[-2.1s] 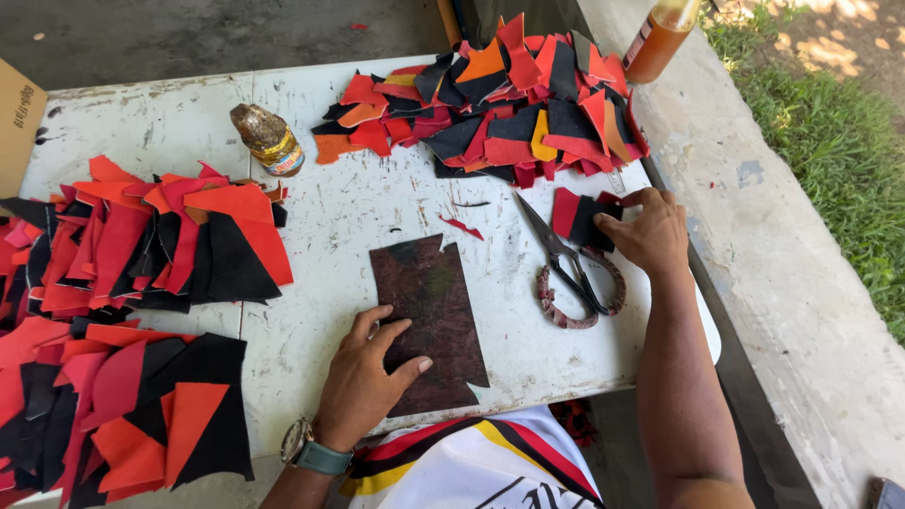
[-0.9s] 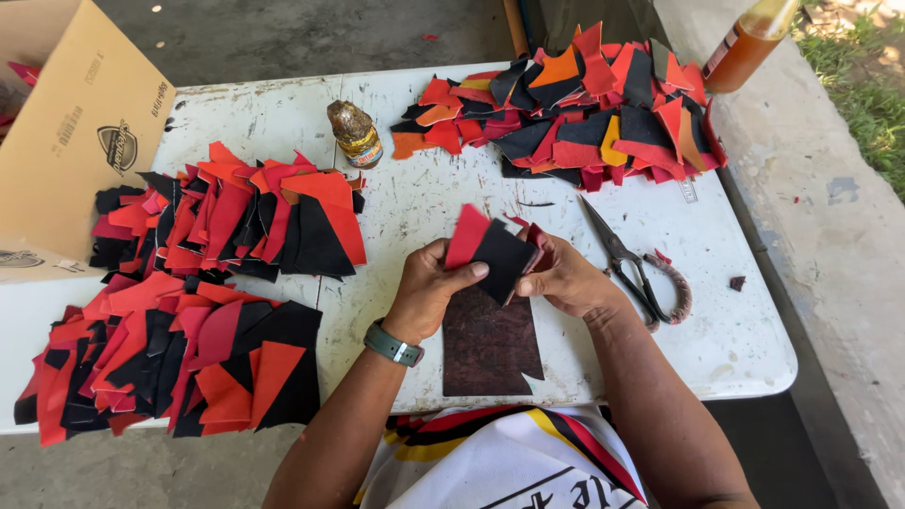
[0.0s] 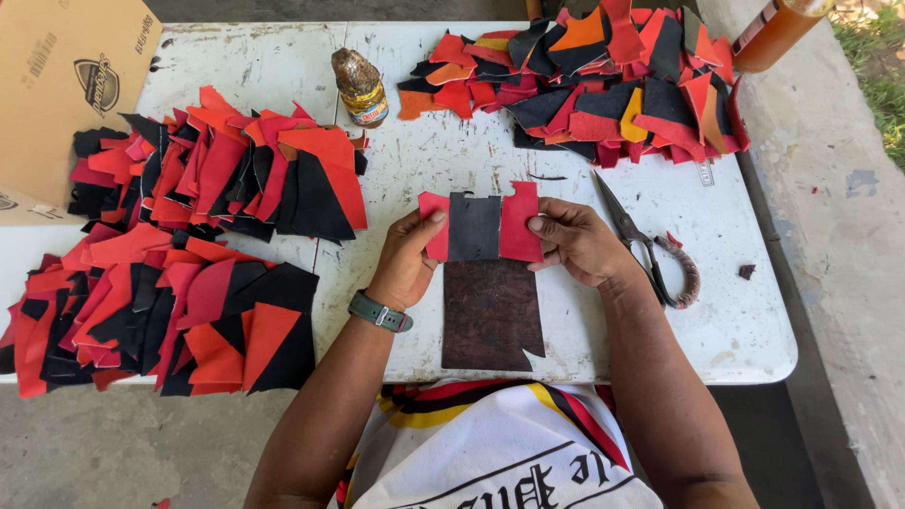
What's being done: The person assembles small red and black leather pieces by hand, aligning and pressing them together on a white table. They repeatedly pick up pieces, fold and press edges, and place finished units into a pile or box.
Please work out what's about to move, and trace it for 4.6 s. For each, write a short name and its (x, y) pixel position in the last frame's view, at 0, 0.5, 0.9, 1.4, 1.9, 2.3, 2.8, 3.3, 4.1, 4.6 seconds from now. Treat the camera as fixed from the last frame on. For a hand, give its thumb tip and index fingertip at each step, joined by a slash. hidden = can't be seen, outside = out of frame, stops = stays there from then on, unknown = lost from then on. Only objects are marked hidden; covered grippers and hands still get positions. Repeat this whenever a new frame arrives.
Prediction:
red and black leather piece: (462, 226) (462, 232) (456, 224) (460, 230) (460, 231) (461, 231) (454, 200) (463, 196) (466, 201) (465, 180)
small red leather piece: (520, 223) (533, 212) (522, 226) (517, 227) (518, 227) (517, 227) (525, 205) (533, 213) (537, 214) (551, 222)
left hand: (436, 213)/(450, 208) (460, 227)/(465, 218) (442, 221)/(456, 212) (447, 226)/(463, 224) (448, 226)/(464, 223) (449, 226)/(464, 224) (478, 246)/(471, 231) (486, 242)/(485, 229) (497, 230)/(493, 216) (501, 207)/(490, 184)
right hand: (534, 221)/(518, 211) (540, 214)/(536, 203) (532, 227)/(520, 209) (530, 232)/(513, 209) (530, 230)/(514, 208) (529, 231)/(513, 208) (513, 244)/(511, 211) (525, 250)/(518, 231) (513, 249)/(514, 221) (535, 224)/(542, 214)

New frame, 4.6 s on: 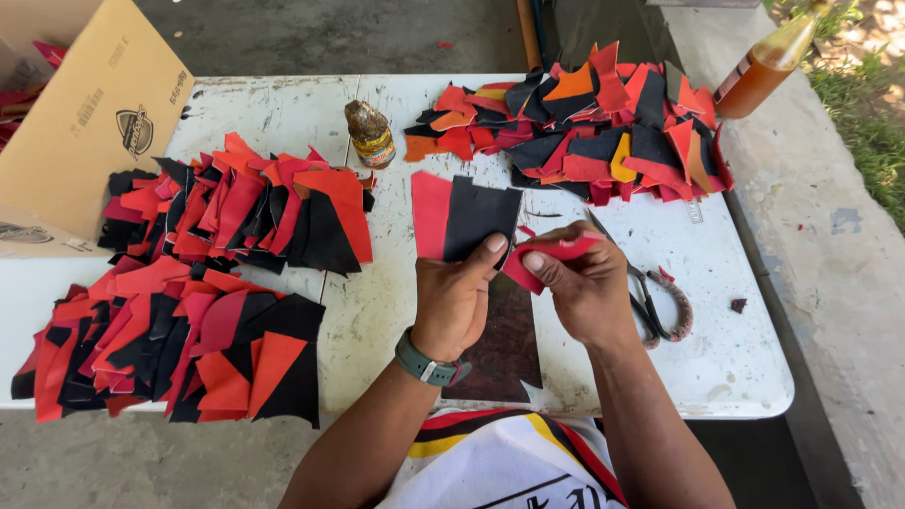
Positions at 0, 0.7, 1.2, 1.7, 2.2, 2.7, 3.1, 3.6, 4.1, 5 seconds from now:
red and black leather piece: (465, 218) (466, 213) (484, 231) (435, 207) (460, 218) (464, 224) (463, 229) (462, 236) (482, 281) (490, 269)
small red leather piece: (547, 257) (547, 241) (542, 254) (556, 260) (539, 232) (539, 231) (537, 233) (536, 242) (537, 260) (543, 274)
left hand: (499, 243)/(488, 221) (493, 249)/(487, 223) (501, 279)/(499, 233) (476, 240)/(467, 217) (491, 256)/(483, 226) (494, 258)/(487, 245) (496, 262)/(490, 253) (493, 273)/(496, 255) (492, 265)/(520, 244) (507, 269)/(508, 244)
right hand: (532, 259)/(539, 250) (527, 262)/(535, 224) (530, 290)/(517, 266) (516, 277)/(528, 264) (517, 269)/(524, 232) (515, 271)/(526, 235) (512, 272)/(523, 236) (512, 280)/(511, 246) (516, 297)/(527, 259) (529, 269)/(542, 250)

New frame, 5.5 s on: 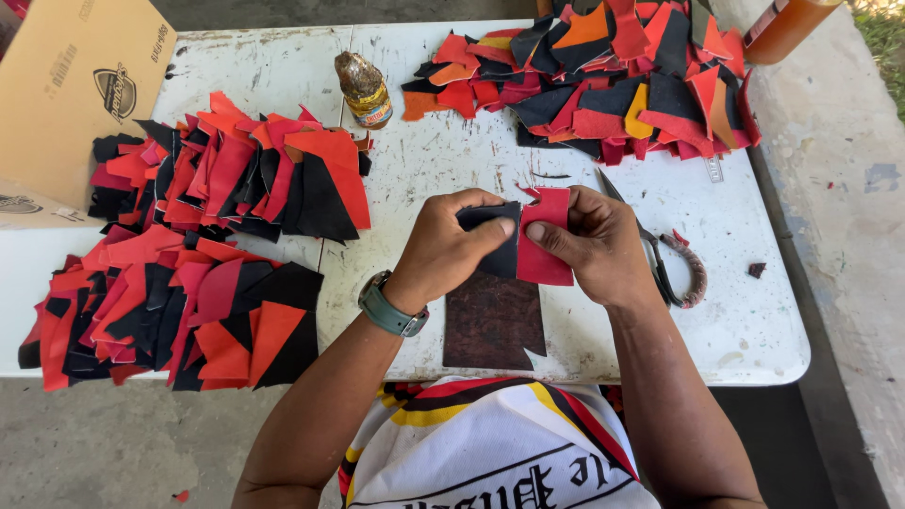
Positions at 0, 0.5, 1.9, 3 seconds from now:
red and black leather piece: (492, 236) (491, 235) (499, 238) (492, 214)
small red leather piece: (546, 236) (541, 235) (536, 229) (533, 211)
left hand: (509, 226)/(508, 210) (509, 221)/(504, 213) (507, 223)/(502, 214) (496, 239)/(495, 211)
right hand: (530, 231)/(536, 215) (530, 227)/(532, 220) (533, 219)/(531, 217) (496, 250)/(513, 215)

